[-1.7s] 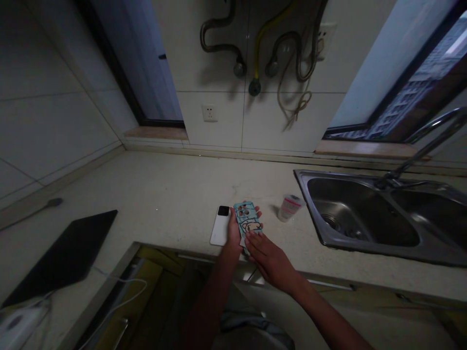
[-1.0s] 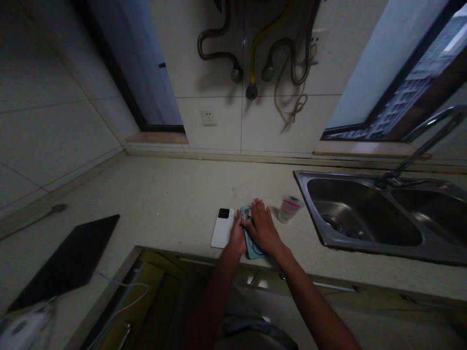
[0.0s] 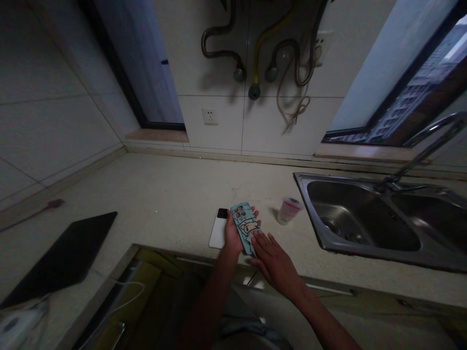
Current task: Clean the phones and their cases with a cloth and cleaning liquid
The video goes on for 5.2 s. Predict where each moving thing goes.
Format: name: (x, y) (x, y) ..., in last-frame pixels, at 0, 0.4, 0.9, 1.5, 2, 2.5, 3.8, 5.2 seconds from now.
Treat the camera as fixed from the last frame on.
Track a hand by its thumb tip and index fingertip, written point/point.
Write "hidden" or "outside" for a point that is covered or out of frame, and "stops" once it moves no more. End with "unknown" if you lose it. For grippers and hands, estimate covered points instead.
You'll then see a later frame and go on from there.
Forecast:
teal cartoon phone case: (247, 227) (246, 228) (247, 228) (253, 230) (259, 235) (254, 245) (258, 235) (258, 235)
white smartphone: (218, 228) (218, 228) (218, 228) (218, 228) (218, 228) (218, 228) (218, 228) (228, 225)
small grey cleaning cloth: (255, 234) (259, 219) (248, 245) (265, 237) (258, 207) hidden (264, 231) (265, 231)
left hand: (230, 210)/(244, 205) (230, 211)/(247, 207) (230, 212)/(245, 207) (236, 211)/(252, 208) (245, 211)/(258, 211) (230, 210)/(249, 208) (244, 213)/(238, 205) (229, 215)/(232, 212)
right hand: (253, 259)/(249, 239) (246, 243)/(252, 221) (256, 259)/(244, 249) (267, 242)/(263, 232) (258, 206)/(254, 205) (237, 227)/(230, 226) (267, 230)/(265, 229) (269, 234)/(264, 229)

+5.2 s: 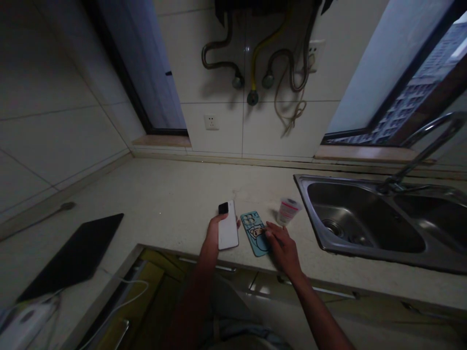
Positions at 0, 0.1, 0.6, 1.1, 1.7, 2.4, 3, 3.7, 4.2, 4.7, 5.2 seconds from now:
white smartphone: (228, 226) (232, 225) (242, 231) (241, 221) (239, 224) (241, 238) (240, 244) (234, 226) (235, 229) (238, 217) (228, 215)
small grey cleaning cloth: (263, 231) (263, 228) (244, 200) (239, 220) (233, 213) (231, 223) (231, 214) (240, 232) (233, 204) (248, 221) (239, 226)
left hand: (229, 216)/(232, 213) (230, 214)/(237, 211) (233, 208)/(251, 210) (230, 207)/(248, 208) (226, 208)/(245, 207) (227, 210)/(242, 209) (226, 209)/(245, 208) (220, 209)/(234, 203) (220, 210)/(236, 206) (218, 205)/(235, 205) (221, 203)/(237, 205)
right hand: (268, 233)/(263, 229) (269, 229)/(264, 225) (248, 205)/(244, 199) (233, 245)/(228, 228) (232, 237)/(225, 225) (239, 218)/(234, 210) (227, 225)/(227, 211) (245, 260)/(239, 241) (233, 216)/(233, 203) (253, 229)/(252, 220) (251, 243)/(237, 240)

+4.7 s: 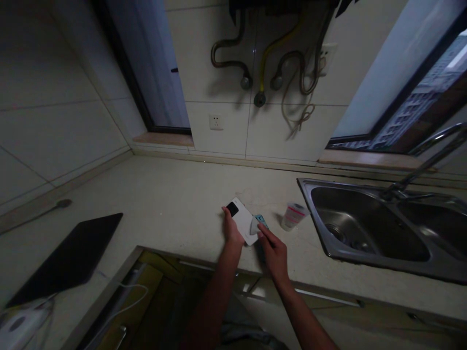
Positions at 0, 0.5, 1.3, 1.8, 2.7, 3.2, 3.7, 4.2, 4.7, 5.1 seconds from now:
teal cartoon phone case: (261, 223) (261, 223) (261, 223) (261, 223) (261, 223) (261, 223) (261, 223) (268, 240) (263, 236) (262, 242)
white smartphone: (243, 221) (234, 218) (247, 232) (250, 239) (240, 236) (237, 233) (241, 237) stops
small grey cleaning cloth: (255, 226) (246, 231) (254, 220) (236, 212) (256, 228) (268, 237) (290, 236) (297, 244) stops
left hand: (222, 207)/(239, 207) (226, 205)/(242, 208) (236, 211)/(255, 216) (236, 215)/(257, 215) (226, 220)/(246, 224) (223, 217)/(241, 222) (230, 221)/(243, 226) (237, 223)/(245, 226) (242, 225)/(238, 223) (243, 225)/(238, 222)
right hand: (260, 234)/(258, 224) (258, 249)/(244, 245) (256, 244)/(253, 225) (233, 234)/(230, 217) (247, 248)/(247, 229) (277, 239)/(272, 229) (293, 238)/(292, 224) (271, 248)/(272, 235) (264, 242)/(264, 227) (265, 246)/(260, 241)

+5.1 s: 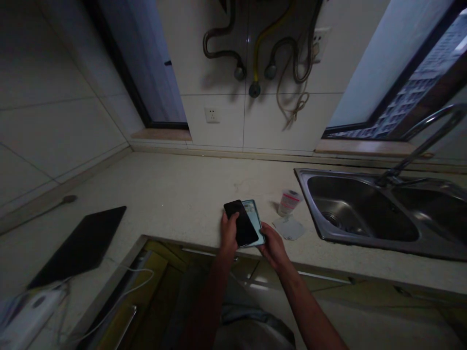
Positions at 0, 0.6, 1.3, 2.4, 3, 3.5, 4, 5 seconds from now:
teal cartoon phone case: (253, 221) (247, 232) (244, 231) (240, 234) (240, 228) (238, 231) (236, 234) (243, 224)
white smartphone: (242, 224) (248, 225) (246, 230) (246, 232) (246, 229) (244, 230) (244, 234) (248, 224)
left hand: (239, 212)/(236, 210) (238, 208)/(241, 208) (238, 204)/(239, 204) (239, 205)/(242, 206) (234, 207)/(238, 206) (235, 205)/(237, 206) (244, 207)/(240, 206) (242, 208)/(251, 212)
right hand: (260, 229)/(256, 225) (252, 229)/(250, 223) (247, 234)/(247, 227) (246, 239)/(246, 228) (249, 231)/(250, 224) (246, 231)/(246, 234) (246, 235)/(246, 235) (252, 240)/(253, 231)

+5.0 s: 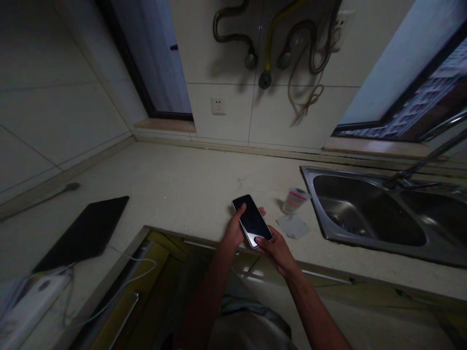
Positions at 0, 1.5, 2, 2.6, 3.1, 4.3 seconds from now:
teal cartoon phone case: (252, 222) (236, 211) (233, 209) (229, 207) hidden (241, 212)
white smartphone: (252, 221) (236, 210) (233, 208) (229, 206) hidden (241, 211)
left hand: (246, 204)/(255, 209) (224, 193)/(241, 198) (220, 193)/(238, 198) (214, 192)/(234, 195) unknown
right hand: (256, 238)/(257, 228) (304, 223)/(304, 220) (299, 229)/(297, 224) (293, 229)/(291, 222) (289, 231)/(286, 229) (251, 231)/(247, 228)

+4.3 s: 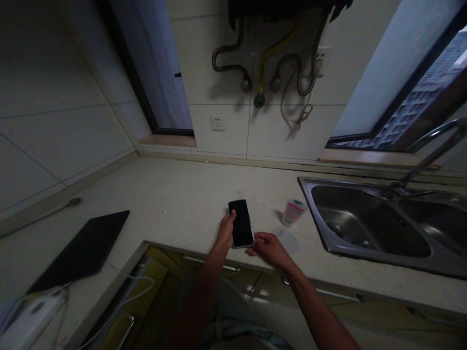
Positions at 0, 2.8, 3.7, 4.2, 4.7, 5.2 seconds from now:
teal cartoon phone case: (242, 225) (245, 216) (236, 215) (237, 214) (263, 207) (262, 217)
white smartphone: (242, 224) (242, 216) (236, 219) (236, 221) (227, 216) (220, 211)
left hand: (237, 208)/(239, 215) (255, 227)/(237, 207) (245, 232)/(242, 222) (243, 234)/(243, 219) unknown

